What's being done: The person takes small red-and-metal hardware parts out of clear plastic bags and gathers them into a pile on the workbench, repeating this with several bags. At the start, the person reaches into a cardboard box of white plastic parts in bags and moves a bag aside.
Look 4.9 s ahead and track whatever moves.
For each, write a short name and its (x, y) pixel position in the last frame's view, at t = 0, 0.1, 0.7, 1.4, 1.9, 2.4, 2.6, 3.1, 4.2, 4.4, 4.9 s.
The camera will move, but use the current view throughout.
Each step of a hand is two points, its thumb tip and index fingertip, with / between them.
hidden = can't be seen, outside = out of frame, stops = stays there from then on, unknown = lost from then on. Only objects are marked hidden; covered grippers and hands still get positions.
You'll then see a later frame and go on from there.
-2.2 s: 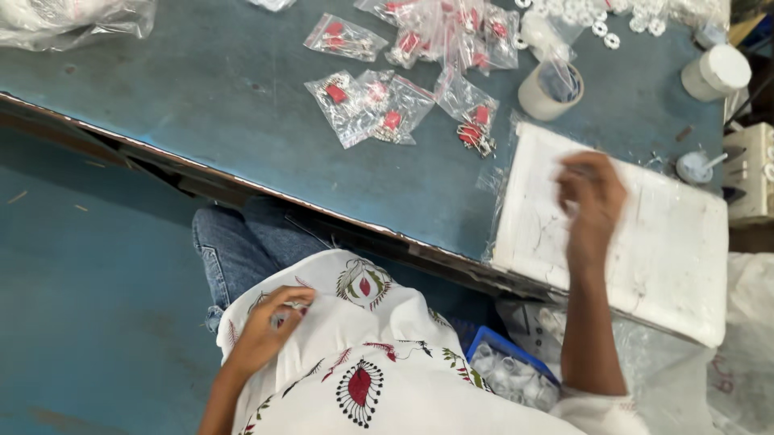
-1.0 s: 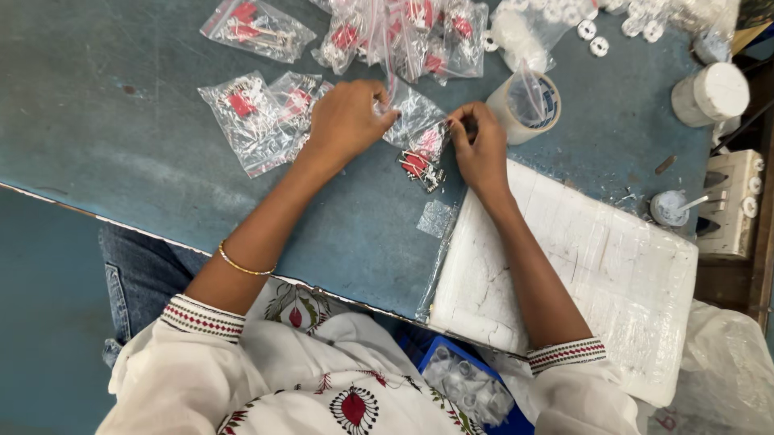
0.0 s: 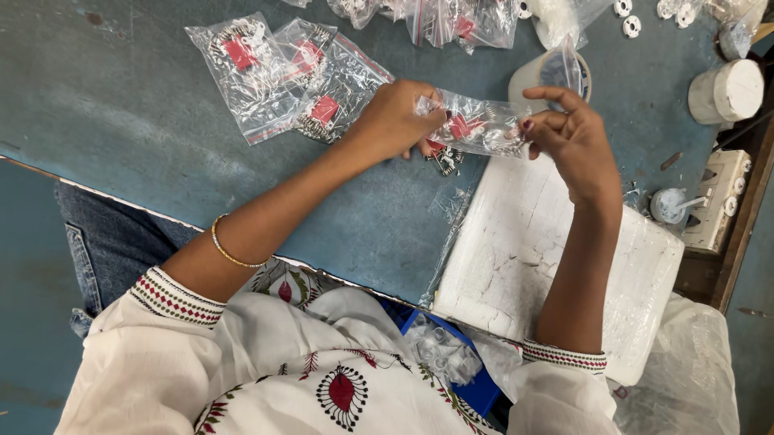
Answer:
clear zip bag of red and metal parts: (480, 126) (479, 124) (538, 121) outside hidden hidden hidden hidden hidden hidden hidden
clear zip bag of red and metal parts: (341, 92) (341, 92) (341, 92) (341, 92) (346, 71) (449, 111) (434, 119) (413, 165) (430, 163) (465, 134) (438, 136)
crumpled empty clear bags: (426, 105) (424, 108) (430, 97) outside (156, 82) (347, 126) (339, 128) (382, 178) (405, 108) (419, 67) (364, 116)
left hand: (438, 117)/(435, 119) (439, 112)/(431, 105) (445, 99)/(439, 88) outside (163, 41)/(187, 15) (388, 129)/(398, 121) (384, 140)/(391, 144) (413, 189)/(416, 191) (439, 143)/(413, 120) (444, 106)/(433, 111) (384, 126)/(373, 130)
right hand: (526, 123)/(526, 94) (528, 114)/(534, 92) (602, 80)/(617, 76) (472, 99)/(485, 69) (323, 123)/(321, 76) (483, 112)/(476, 103) (469, 122)/(476, 98) (420, 172)/(403, 182) (468, 132)/(436, 132) (512, 111)/(440, 126) (484, 147)/(468, 119)

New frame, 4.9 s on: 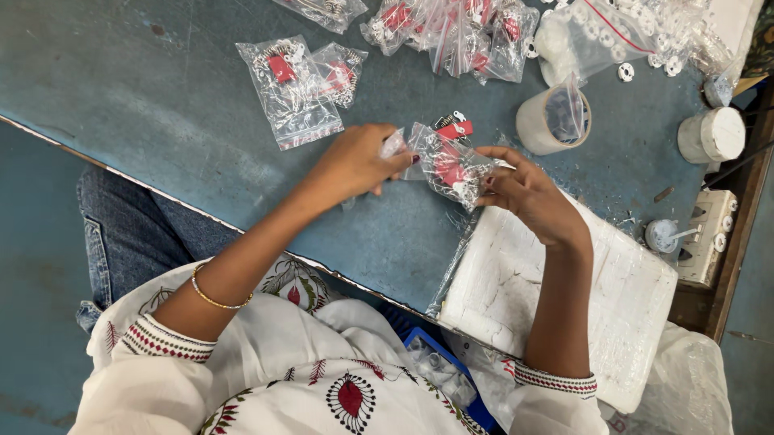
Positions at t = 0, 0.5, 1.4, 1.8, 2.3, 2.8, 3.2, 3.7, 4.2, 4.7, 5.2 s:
clear zip bag of red and metal parts: (450, 167) (456, 160) (518, 155) (477, 168) hidden hidden hidden hidden hidden hidden hidden
clear zip bag of red and metal parts: (289, 91) (289, 91) (289, 91) (289, 91) (289, 91) (276, 75) (265, 81) (323, 163) (337, 167) (343, 192) (350, 242)
crumpled empty clear bags: (392, 147) (400, 145) (396, 146) (409, 153) (259, 60) (309, 123) (227, 137) (289, 185) (318, 211) (327, 234) (335, 215)
pile of red and metal hardware parts: (455, 128) (455, 128) (455, 128) (455, 128) (441, 148) (434, 145) (433, 150) (447, 147) stops
left hand: (408, 157)/(398, 159) (409, 158)/(401, 161) (408, 157)/(396, 160) (434, 157)/(439, 157) (315, 65)/(294, 64) (299, 145)/(300, 114) (247, 117)/(247, 104) (320, 194)/(315, 192) (349, 211)/(336, 209) (354, 227)/(346, 236) (371, 226)/(375, 237)
right hand: (491, 178)/(478, 154) (513, 155)/(519, 135) (559, 156)/(569, 147) (539, 154)/(552, 144) (399, 214)/(397, 169) (409, 194)/(410, 168) (400, 189)/(405, 165) (359, 213)/(360, 206) (364, 203)/(355, 204) (367, 216)/(360, 223) (380, 222)/(373, 231)

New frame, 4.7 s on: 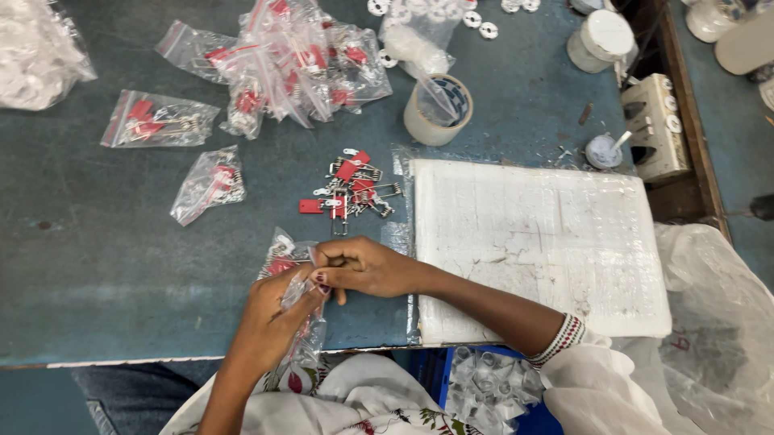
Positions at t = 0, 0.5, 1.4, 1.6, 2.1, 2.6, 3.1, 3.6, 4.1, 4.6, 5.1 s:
clear zip bag of red and metal parts: (290, 266) (306, 310) (303, 265) (286, 239) (363, 166) (365, 162) (362, 156) (369, 157) (374, 159) (383, 139) (389, 170)
crumpled empty clear bags: (299, 308) (290, 291) (300, 271) (282, 238) (324, 205) (328, 207) (328, 210) (325, 208) (326, 206) (314, 205) (201, 213)
left hand: (320, 289)/(318, 300) (326, 284)/(338, 291) (308, 258)/(290, 255) (319, 221)/(294, 229) (348, 166)/(342, 175) (350, 180)/(351, 180) (342, 182)/(341, 188) (340, 185)/(339, 191) (340, 185)/(339, 188) (330, 178)/(329, 182) (225, 208)/(192, 177)
right hand: (322, 275)/(322, 284) (334, 276)/(335, 285) (376, 245)/(394, 246) (373, 189)/(350, 189) (426, 133)/(410, 140) (422, 144)/(412, 129) (428, 120)/(419, 113) (427, 128)/(429, 110) (431, 122)/(430, 108) (416, 142)/(411, 130) (441, 141)/(444, 124)

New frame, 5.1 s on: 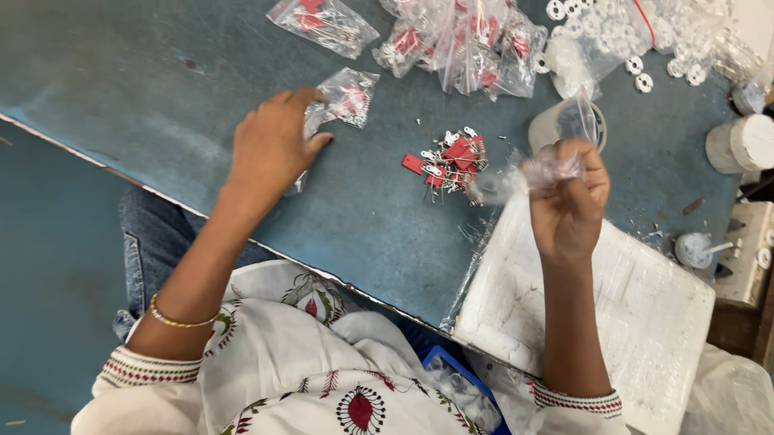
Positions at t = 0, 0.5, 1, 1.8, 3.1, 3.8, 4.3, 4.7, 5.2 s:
clear zip bag of red and metal parts: (522, 178) (510, 227) (493, 238) (450, 267) (466, 260) (547, 236) hidden hidden hidden
clear zip bag of red and metal parts: (345, 98) (348, 95) (341, 100) (398, 195) (482, 188) (477, 171) (483, 162) (510, 163) (519, 148)
crumpled empty clear bags: (307, 130) (321, 121) (281, 130) (394, 243) (434, 206) (402, 175) (406, 166) (402, 158) (315, 78)
left hand: (328, 136)/(317, 95) (332, 116)/(322, 94) (310, 106)/(309, 106) (418, 230)/(415, 227) (470, 193)/(457, 172) (434, 164)/(430, 163) (428, 153)/(429, 149) (426, 139)/(425, 137) (339, 52)/(325, 12)
right hand: (557, 173)/(569, 159) (525, 192)/(524, 201) (503, 206)/(499, 210) (427, 215)/(416, 231) (463, 203)/(436, 183) (521, 167)/(507, 194) (541, 150)/(530, 165) (539, 158)/(554, 173) (564, 152)/(562, 171)

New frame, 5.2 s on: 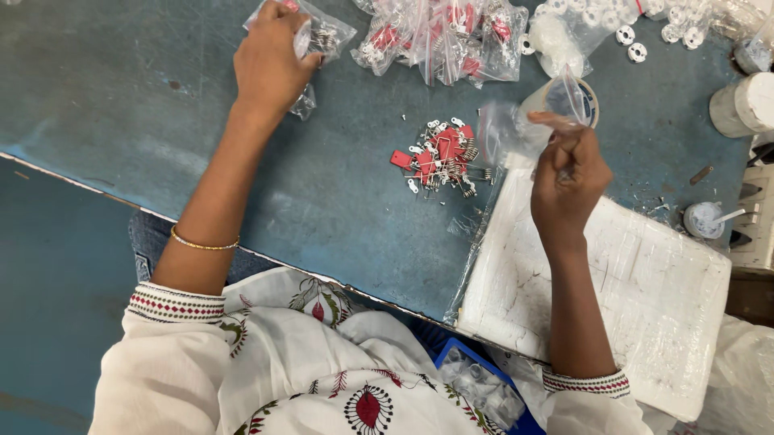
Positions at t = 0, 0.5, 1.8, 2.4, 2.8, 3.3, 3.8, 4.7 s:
clear zip bag of red and metal parts: hidden (531, 197) (564, 165) (560, 210) (486, 254) (495, 277) (442, 291) (433, 283)
clear zip bag of red and metal parts: (510, 133) (489, 156) (497, 143) (518, 147) hidden hidden hidden hidden
clear zip bag of red and metal parts: (308, 29) (294, 27) (298, 61) (367, 107) (419, 145) (473, 213) (407, 226) (398, 234)
crumpled empty clear bags: (302, 85) (289, 78) (278, 108) (318, 157) (371, 189) (356, 225) (390, 281) (370, 263)
left hand: (322, 56)/(304, 18) (295, 43)/(289, 27) (284, 52)/(285, 49) (338, 102)/(349, 100) (384, 139)/(394, 137) (389, 192)/(393, 186) (414, 265)/(410, 244) (400, 251)/(400, 248)
right hand: (555, 133)/(553, 152) (547, 125)/(534, 116) (531, 142)/(541, 123) (608, 138)/(580, 134) (472, 200)/(468, 178) (486, 219)/(475, 231) (416, 248)/(413, 260) (405, 246)/(416, 256)

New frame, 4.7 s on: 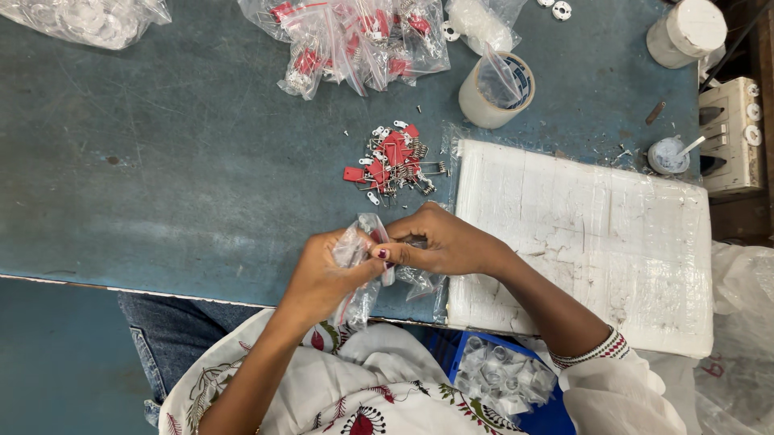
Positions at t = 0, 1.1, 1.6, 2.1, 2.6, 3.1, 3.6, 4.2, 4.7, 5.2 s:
clear zip bag of red and metal parts: (418, 283) (436, 298) (440, 309) (423, 294) (433, 312) (420, 296) (438, 259) (489, 213) (459, 220) (473, 217)
clear zip bag of red and metal parts: (373, 244) (393, 260) (391, 272) (381, 258) (385, 274) (369, 249) (369, 209) (416, 167) (392, 152) (408, 150)
crumpled empty clear bags: (354, 278) (368, 302) (365, 308) (367, 297) (363, 311) (351, 290) (339, 252) (347, 179) (341, 180) (344, 173)
left hand: (381, 260)/(381, 256) (389, 250)/(407, 258) (391, 263)/(394, 280) (392, 260)/(393, 277) (384, 267)/(398, 271) (364, 263)/(369, 271) (368, 233)/(369, 214) (369, 154)/(363, 160) (356, 127)/(368, 144) (360, 140)/(365, 146)
right hand: (381, 254)/(398, 260) (407, 247)/(424, 265) (413, 264)/(437, 279) (396, 246)/(405, 266) (409, 263)/(433, 277) (388, 250)/(401, 268) (411, 190)/(380, 218) (445, 147)/(444, 168) (438, 156)/(431, 167) (452, 143)/(450, 154)

